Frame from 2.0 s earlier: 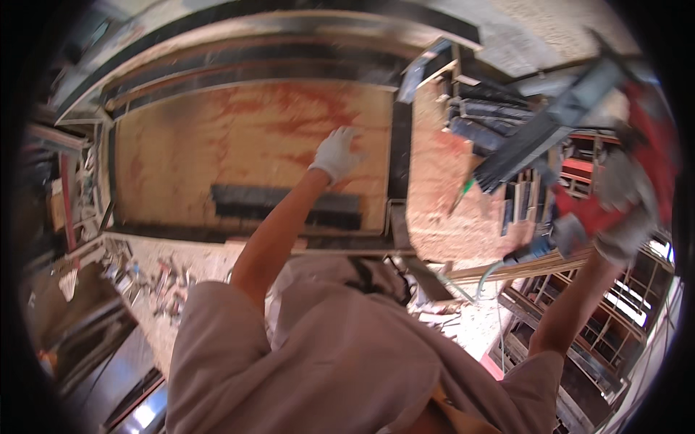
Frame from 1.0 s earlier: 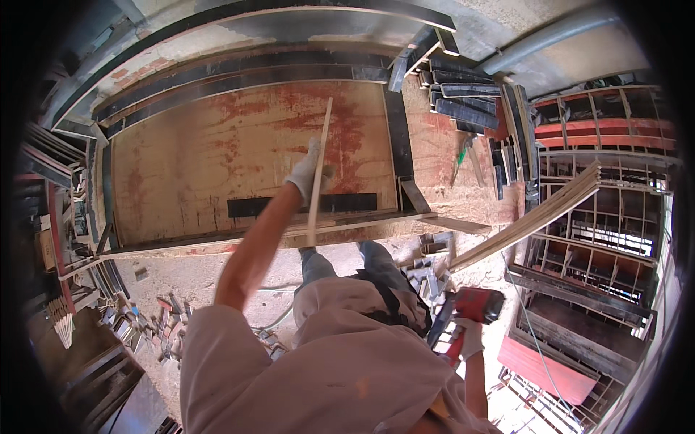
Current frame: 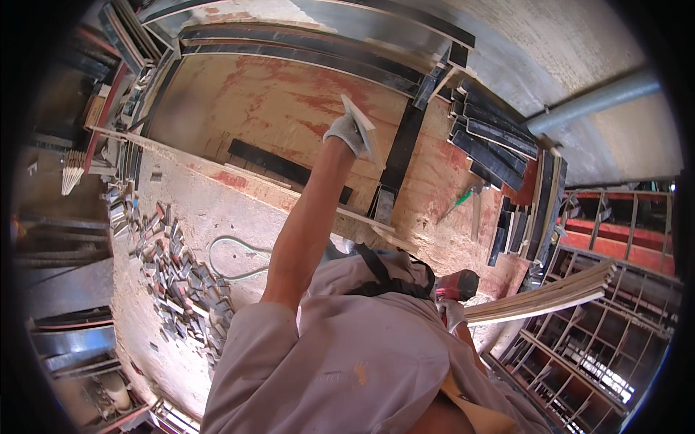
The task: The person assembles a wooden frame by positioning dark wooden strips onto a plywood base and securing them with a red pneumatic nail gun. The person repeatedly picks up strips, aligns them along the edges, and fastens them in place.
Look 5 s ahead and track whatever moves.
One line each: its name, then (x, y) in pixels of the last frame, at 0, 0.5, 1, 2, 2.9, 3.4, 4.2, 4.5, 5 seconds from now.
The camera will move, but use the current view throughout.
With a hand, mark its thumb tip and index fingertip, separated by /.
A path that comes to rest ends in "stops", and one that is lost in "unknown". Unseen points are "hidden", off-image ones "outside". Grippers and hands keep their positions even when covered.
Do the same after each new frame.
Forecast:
red pneumatic nail gun: (455, 289) (441, 281) (442, 279) (443, 278) (442, 276) (443, 274) (534, 101) (520, 59) (516, 53)
long dark plywood strip: (359, 128) (410, 118) (453, 133) (495, 139) (457, 118) (457, 119) (461, 113) (458, 113) (455, 119)
left hand: (348, 113)/(360, 109) (397, 104)/(421, 116) (436, 122)/(450, 148) (479, 145)/(486, 172) (435, 125)/(446, 147) (435, 125)/(445, 148) (444, 120)/(454, 150) stops
right hand: (438, 302)/(437, 305) (425, 292)/(426, 291) (425, 287)/(428, 288) (426, 285)/(428, 277) (426, 284)/(428, 285) (426, 281)/(429, 283) (517, 113)/(516, 114) (508, 68)/(505, 66) (507, 58)/(508, 64)

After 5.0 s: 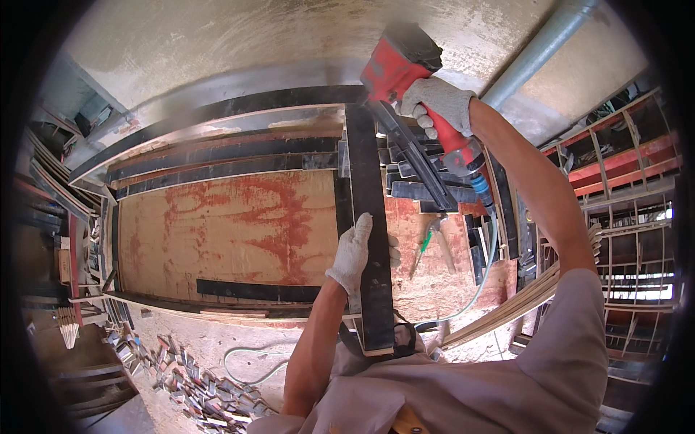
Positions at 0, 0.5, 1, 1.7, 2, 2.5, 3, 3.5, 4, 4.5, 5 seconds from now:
red pneumatic nail gun: (410, 92) (460, 154) (469, 362) (389, 367) (386, 365) (379, 364) (374, 363) (395, 380) (495, 261) (443, 128) (420, 102)
long dark plywood strip: (371, 225) (367, 233) (376, 276) (377, 284) (377, 282) (376, 282) (378, 278) (378, 283) (375, 215) stops
left hand: (367, 214)/(389, 235) (360, 216)/(385, 226) (374, 288)/(398, 298) (360, 278)/(398, 294) (360, 277)/(398, 291) (359, 274)/(396, 292) (363, 270)/(396, 288) (371, 283)/(397, 298) (363, 190)/(358, 183) (379, 141)/(374, 144) (380, 148)/(372, 153)
right hand: (403, 105)/(408, 111) (444, 177)/(449, 178) (437, 364)/(438, 366) (364, 372)/(366, 373) (361, 371)/(362, 372) (354, 368)/(356, 370) (351, 368)/(353, 371) (373, 382)/(373, 387) (482, 269)/(486, 285) (430, 149)/(428, 151) (411, 129)/(416, 130)

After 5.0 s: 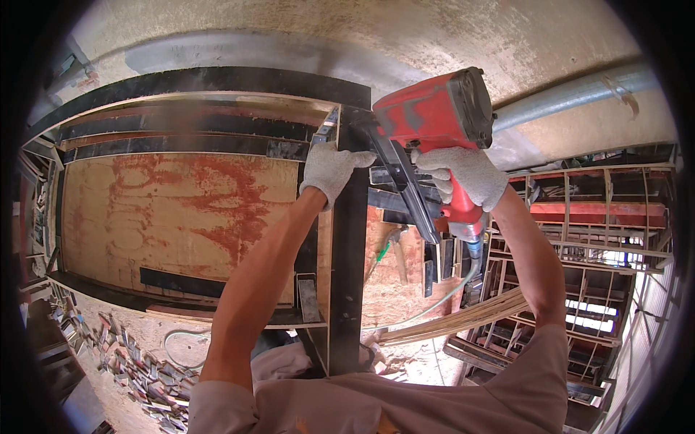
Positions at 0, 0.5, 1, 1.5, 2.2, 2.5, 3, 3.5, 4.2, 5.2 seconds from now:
red pneumatic nail gun: (434, 132) (439, 129) (440, 113) (445, 117) (445, 104) (464, 200) (394, 364) (295, 386) (163, 341) (93, 361)
long dark plywood strip: (201, 288) (201, 288) (201, 288) (201, 288) (201, 288) (201, 288) (205, 285) (126, 265) (50, 244) (47, 242)
left hand: (363, 158)/(351, 160) (369, 159)/(354, 161) (372, 158)/(346, 163) (372, 158)/(346, 162) (374, 157)/(351, 163) (328, 189)/(334, 197) (190, 269)/(188, 257) (126, 269)/(129, 258) (60, 231)/(60, 230) (49, 275)/(53, 267)
right hand: (416, 160)/(420, 161) (428, 160)/(428, 158) (431, 141)/(433, 146) (436, 148)/(435, 149) (435, 133)/(431, 135) (456, 219)/(452, 221) (382, 374)/(385, 373) (285, 400)/(289, 405) (161, 355)/(162, 358) (86, 362)/(86, 364)

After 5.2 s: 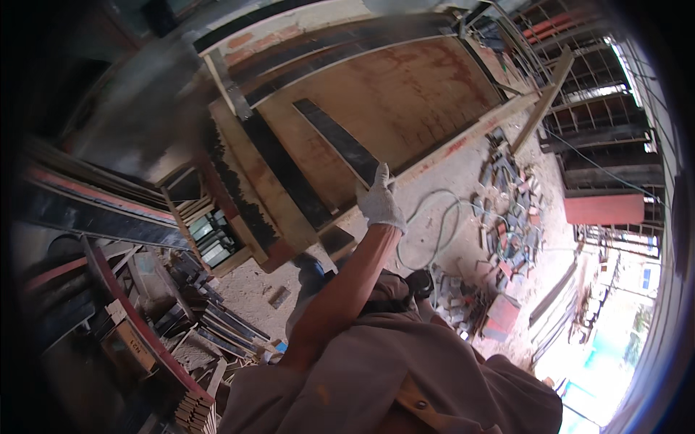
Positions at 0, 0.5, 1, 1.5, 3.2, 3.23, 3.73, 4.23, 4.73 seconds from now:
red pneumatic nail gun: (419, 285) (412, 266) (407, 291) (419, 279) outside outside outside outside outside
long dark plywood strip: (342, 144) (386, 70) (352, 160) (344, 159) stops
left hand: (383, 168)/(368, 168) (296, 116)/(282, 112) (313, 87)/(300, 97) (203, 90)/(188, 83) (226, 66)/(210, 45) (226, 65)/(209, 45) (225, 65)/(210, 45) (234, 61)/(215, 43) (230, 65)/(222, 44)
right hand: (407, 306)/(411, 306) (400, 285)/(404, 286) (396, 298)/(398, 300) (401, 290)/(403, 289) (240, 11)/(240, 15) (240, 12)/(239, 16) (228, 11)/(229, 19) (250, 2)/(247, 12) (241, 2)/(241, 12)

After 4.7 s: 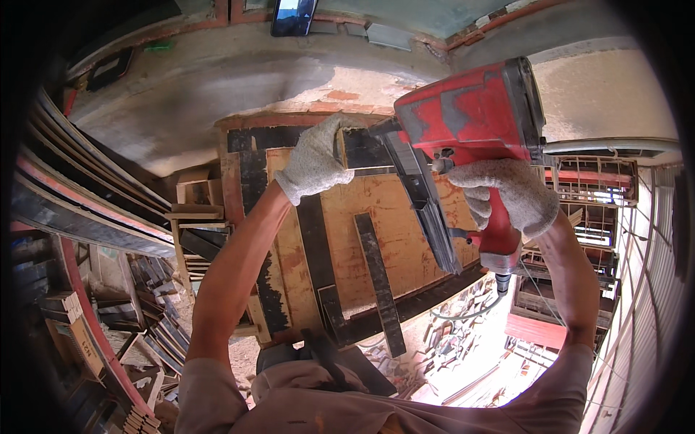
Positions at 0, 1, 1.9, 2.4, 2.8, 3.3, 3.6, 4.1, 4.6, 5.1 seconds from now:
red pneumatic nail gun: (470, 135) (465, 133) (463, 151) (473, 153) (469, 133) (461, 152) (442, 162) (420, 214) (382, 186) (367, 185)
short dark plywood piece: hidden hidden hidden hidden hidden hidden (310, 213) (335, 183) (338, 188) (342, 176)
left hand: (355, 170)/(359, 131) (354, 173)/(359, 130) (355, 173)/(364, 131) (358, 165)/(367, 126) (270, 275)/(260, 268) (224, 239)/(217, 247) (311, 233)/(309, 232) (330, 179)/(336, 185) (337, 181)/(318, 183) (347, 171)/(318, 152)
right hand: (467, 173)/(446, 169) (461, 183)/(455, 181) (491, 183)/(462, 152) (463, 199)/(457, 162) (469, 170)/(469, 161) (443, 184)/(435, 174) (428, 201)/(432, 198) (413, 227)/(412, 230) (381, 195)/(364, 196) (368, 192)/(353, 195)

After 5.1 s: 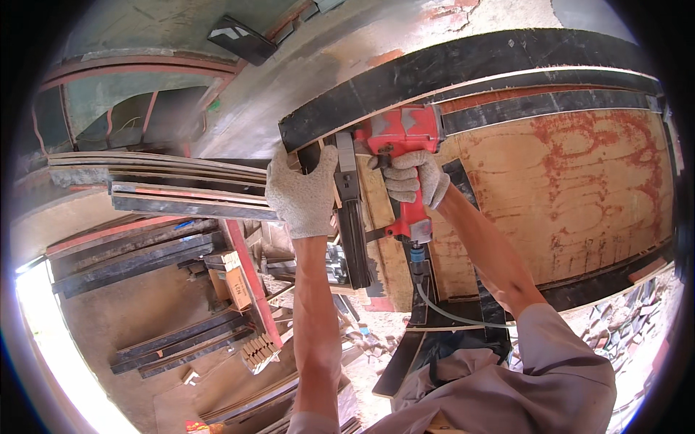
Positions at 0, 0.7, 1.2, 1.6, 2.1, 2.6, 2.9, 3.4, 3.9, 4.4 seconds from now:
red pneumatic nail gun: (393, 152) (391, 157) (407, 160) (424, 143) (295, 97) (291, 95) (295, 103) (279, 87) (342, 97) (565, 315)
long dark plywood strip: (478, 255) (478, 255) (478, 255) (478, 255) (478, 255) (478, 255) (478, 255) (478, 255) (478, 255) (483, 233)
short dark plywood piece: (311, 159) (308, 158) (305, 168) (300, 186) (289, 200) (288, 204) (289, 204) (291, 202) (289, 210) (289, 210)
left hand: (330, 150)/(297, 143) (329, 150)/(297, 143) (321, 147)/(295, 149) (289, 132)/(321, 133) (302, 122)/(336, 127) (304, 121)/(334, 124) (302, 121)/(333, 123) (306, 120)/(335, 124) (308, 133)/(343, 138) (497, 261)/(488, 260)
right hand: (397, 159)/(372, 167) (397, 159)/(374, 167) (411, 164)/(385, 170) (411, 181)/(403, 180) (309, 139)/(321, 132) (311, 133)/(328, 137) (315, 140)/(334, 139) (304, 123)/(319, 120) (361, 143)/(387, 152) (548, 329)/(553, 324)

